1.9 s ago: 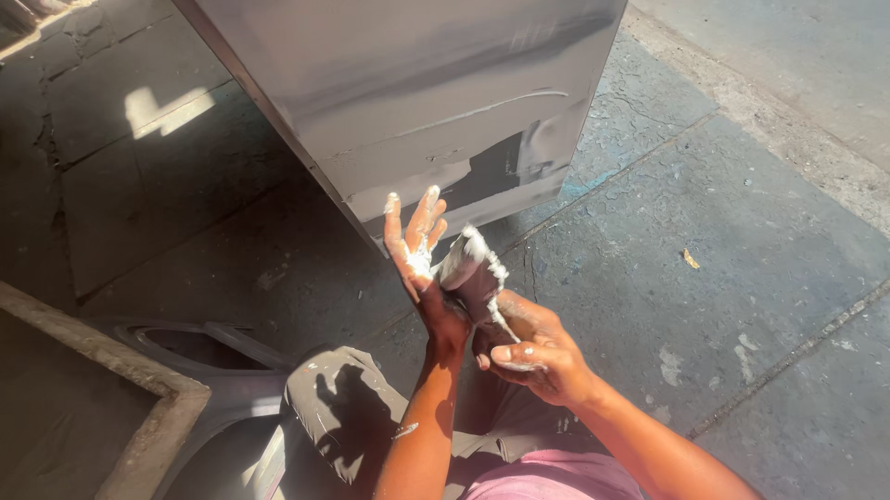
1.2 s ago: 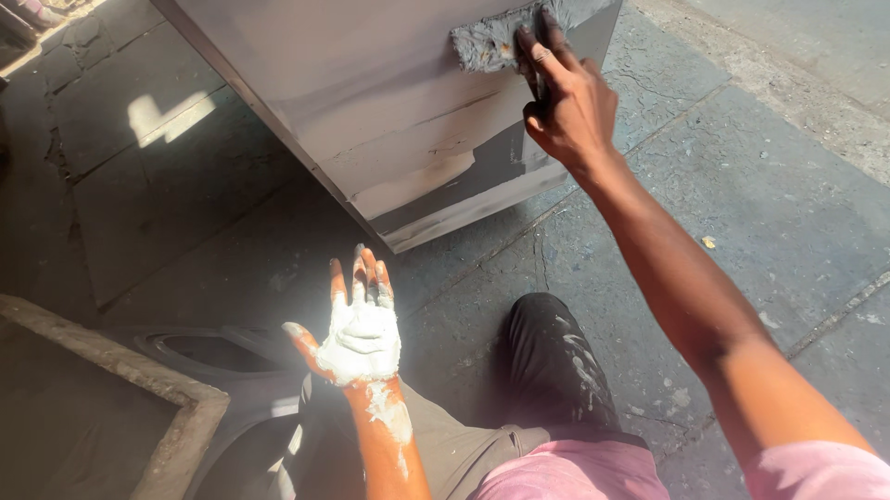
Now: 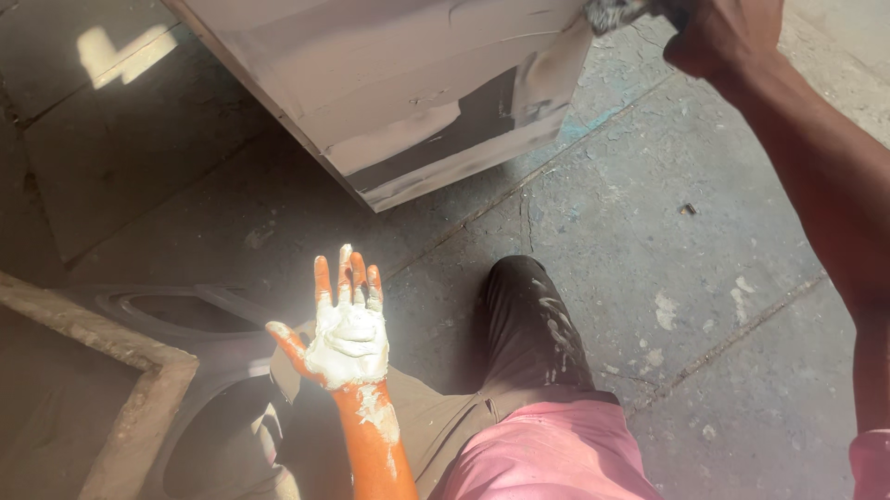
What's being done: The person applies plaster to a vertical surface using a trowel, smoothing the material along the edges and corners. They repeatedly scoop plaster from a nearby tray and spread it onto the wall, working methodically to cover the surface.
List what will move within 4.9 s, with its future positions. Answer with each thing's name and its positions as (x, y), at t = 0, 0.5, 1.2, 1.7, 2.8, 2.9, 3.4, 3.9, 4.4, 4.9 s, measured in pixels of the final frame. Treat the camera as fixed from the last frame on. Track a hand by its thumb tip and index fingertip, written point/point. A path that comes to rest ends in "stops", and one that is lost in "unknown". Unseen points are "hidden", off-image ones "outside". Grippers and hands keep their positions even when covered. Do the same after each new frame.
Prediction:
wide plaster-coated putty knife: (626, 11) (659, 44) (452, 309) (603, 80) (252, 221) (257, 263) (351, 327) (366, 234) (341, 256) (117, 131)
left hand: (266, 324)/(321, 260) (305, 314)/(358, 259) (415, 228)/(451, 252) (270, 273)/(309, 256) (248, 472)/(281, 407) (243, 411)/(248, 363) (222, 373)/(226, 268) (172, 422)/(205, 306) (185, 466)/(220, 354) (198, 421)/(237, 322)
right hand: (682, 40)/(656, 7) (642, 47)/(637, 32) (485, 339)/(457, 328) (587, 118)/(603, 79) (253, 265)/(262, 227) (279, 306)/(266, 289) (395, 375)/(350, 322) (385, 284)/(377, 272) (383, 287)/(352, 279) (202, 112)/(225, 110)

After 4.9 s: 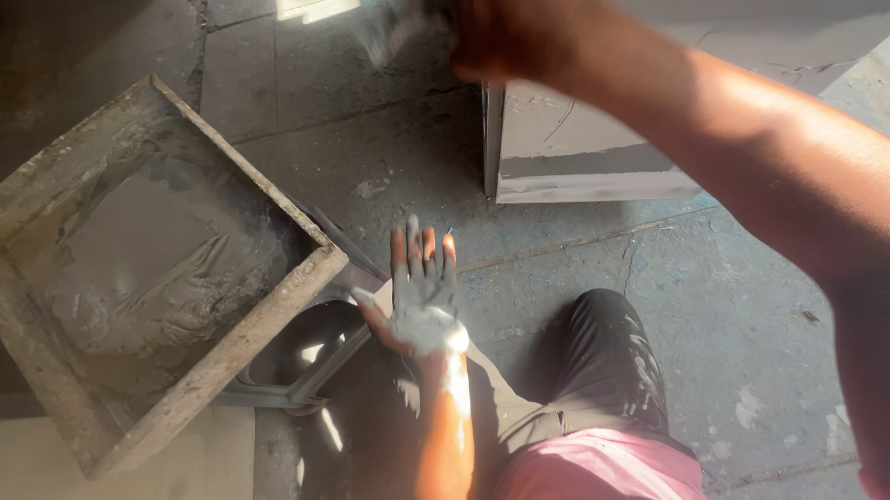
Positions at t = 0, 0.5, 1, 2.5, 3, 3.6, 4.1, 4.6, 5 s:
wide plaster-coated putty knife: (396, 25) (541, 244) (489, 95) (540, 95) (801, 113) (627, 291) (640, 246) (564, 299) (567, 280)
left hand: (348, 296)/(399, 229) (305, 257)/(352, 181) (296, 361)/(359, 283) (405, 291)/(470, 250) (447, 290)/(503, 257) (603, 233)/(613, 248) (560, 211)/(539, 161) (447, 194)/(512, 165) (541, 218)/(569, 244)
right hand: (471, 32)/(483, 39) (565, 283)/(543, 252) (457, 120)/(497, 98) (597, 128)/(576, 94) (866, 144)/(824, 119) (672, 340)/(620, 302) (663, 319)/(624, 265) (586, 345)/(569, 289) (600, 326)/(563, 298)

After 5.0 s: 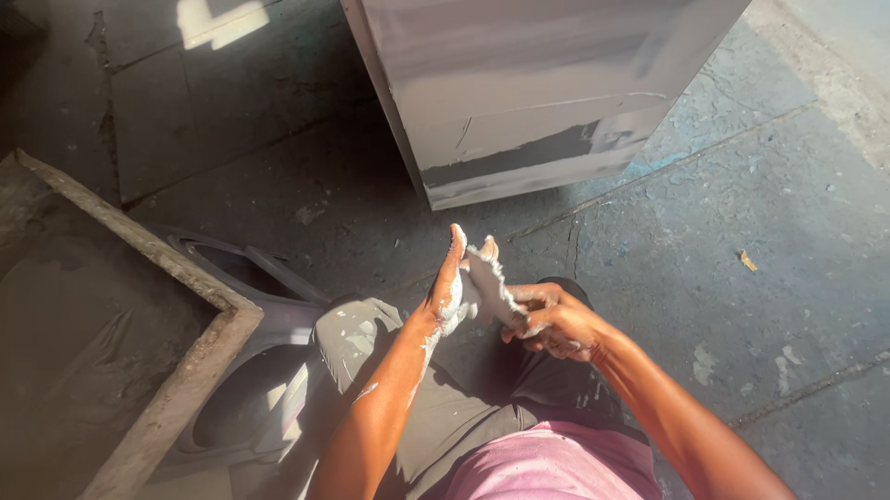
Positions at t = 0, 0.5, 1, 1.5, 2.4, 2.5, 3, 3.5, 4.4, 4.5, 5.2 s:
wide plaster-coated putty knife: (489, 286) (482, 71) outside (518, 49) (648, 151) (615, 174) (488, 124) (384, 1) (716, 111) (645, 180) (542, 209)
left hand: (453, 230)/(495, 244) (353, 229)/(394, 216) (384, 230)/(423, 216) (380, 244)/(414, 238) (557, 137)/(528, 87) (552, 149)/(516, 75) (236, 228)/(302, 131) (260, 225)/(320, 142) (409, 177)/(448, 152) (502, 186)/(493, 158) (482, 202)/(450, 149)
right hand: (525, 328)/(490, 304) (538, 140)/(467, 97) outside unknown

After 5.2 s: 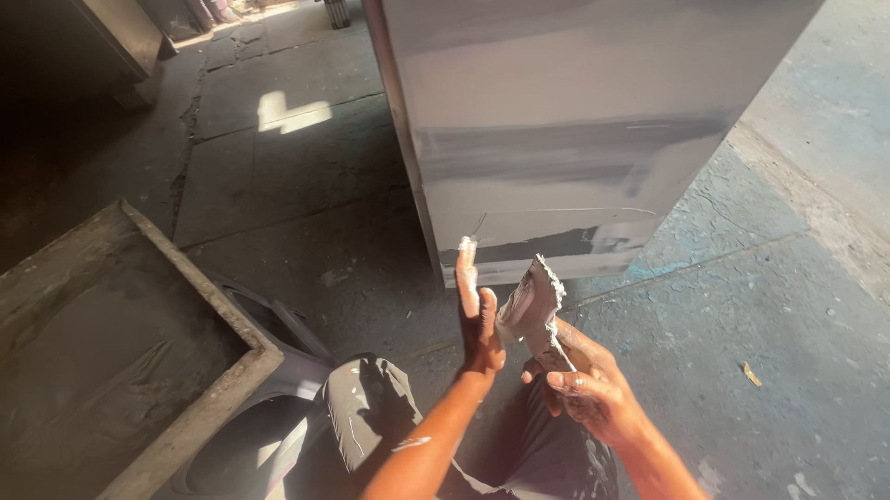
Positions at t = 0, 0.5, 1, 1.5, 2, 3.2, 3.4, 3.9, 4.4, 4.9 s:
wide plaster-coated putty knife: (535, 306) (494, 362) (478, 391) (663, 262) (575, 244) (455, 335) (453, 359) (440, 202) (665, 220) (571, 343)
left hand: (483, 294)/(463, 247) (351, 267)/(414, 232) (460, 315)/(499, 342) (347, 272)/(394, 273) (258, 470)/(282, 452) (391, 322)/(404, 261) (329, 302)/(376, 252) (320, 326)/(368, 279) (327, 346)/(370, 312) (486, 326)/(482, 307)
right hand: (557, 375)/(534, 323) (526, 412)/(505, 350) (509, 440)/(474, 413) (649, 290)/(660, 265) (539, 261)/(587, 238) (456, 390)/(445, 367) (462, 411)/(446, 351) (469, 241)/(449, 223) (683, 259)/(654, 237) (589, 386)/(580, 351)

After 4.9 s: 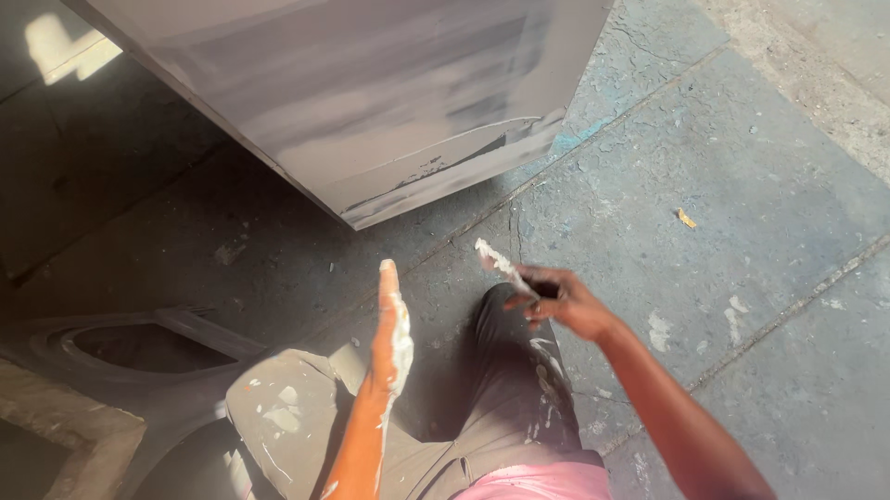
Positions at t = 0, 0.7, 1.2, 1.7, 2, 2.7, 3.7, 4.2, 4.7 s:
wide plaster-coated putty knife: (501, 267) (413, 321) (393, 299) (241, 114) (355, 107) (542, 73) (646, 101) (496, 262) (431, 354)
left hand: (387, 297)/(387, 262) (323, 354)/(328, 267) (215, 383)/(249, 302) (196, 375)/(247, 298) (102, 364)/(157, 256) (159, 361)/(248, 272) (237, 328)/(318, 258) (394, 282)/(382, 251) (379, 257)/(417, 270)
right hand: (528, 310)/(512, 271) (439, 409)/(415, 336) (435, 347)/(391, 324) (396, 151)/(360, 122) (424, 204)/(405, 156) (565, 147)/(568, 78) (667, 80)/(646, 108) (520, 303)/(504, 267) (481, 382)/(437, 360)

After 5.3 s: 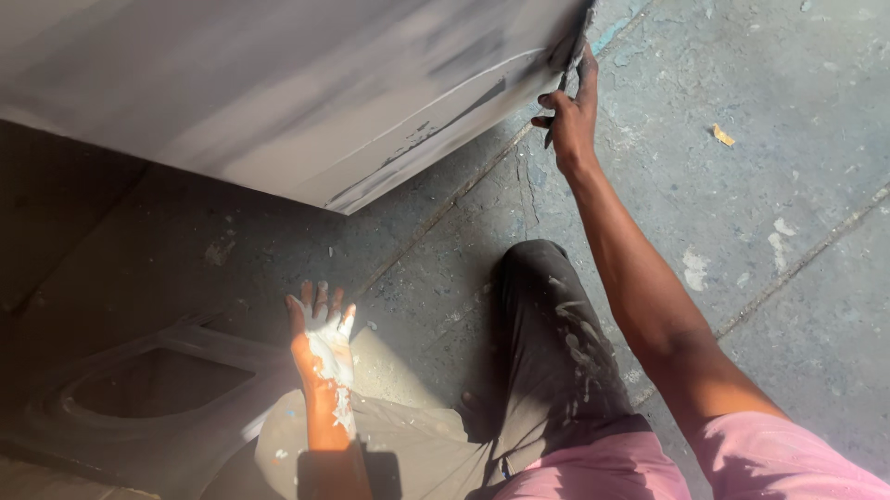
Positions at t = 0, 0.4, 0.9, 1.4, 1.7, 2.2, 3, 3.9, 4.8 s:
wide plaster-coated putty knife: (576, 49) (443, 129) (314, 204) (283, 335) (318, 327) (389, 308) (344, 192) (610, 74) (411, 369)
left hand: (282, 305)/(305, 286) (217, 393)/(264, 334) (201, 436)/(234, 373) (219, 394)/(189, 310) (204, 405)/(188, 307) (340, 282)/(384, 258) (227, 345)/(270, 293) (301, 302)/(337, 288) (224, 375)/(263, 285)
right hand: (552, 103)/(587, 49) (419, 176)/(454, 117) (280, 252)/(316, 211) (329, 406)/(296, 349) (364, 375)/(330, 332) (435, 341)/(397, 313) (398, 213)/(365, 211) (652, 95)/(635, 66) (451, 400)/(400, 358)

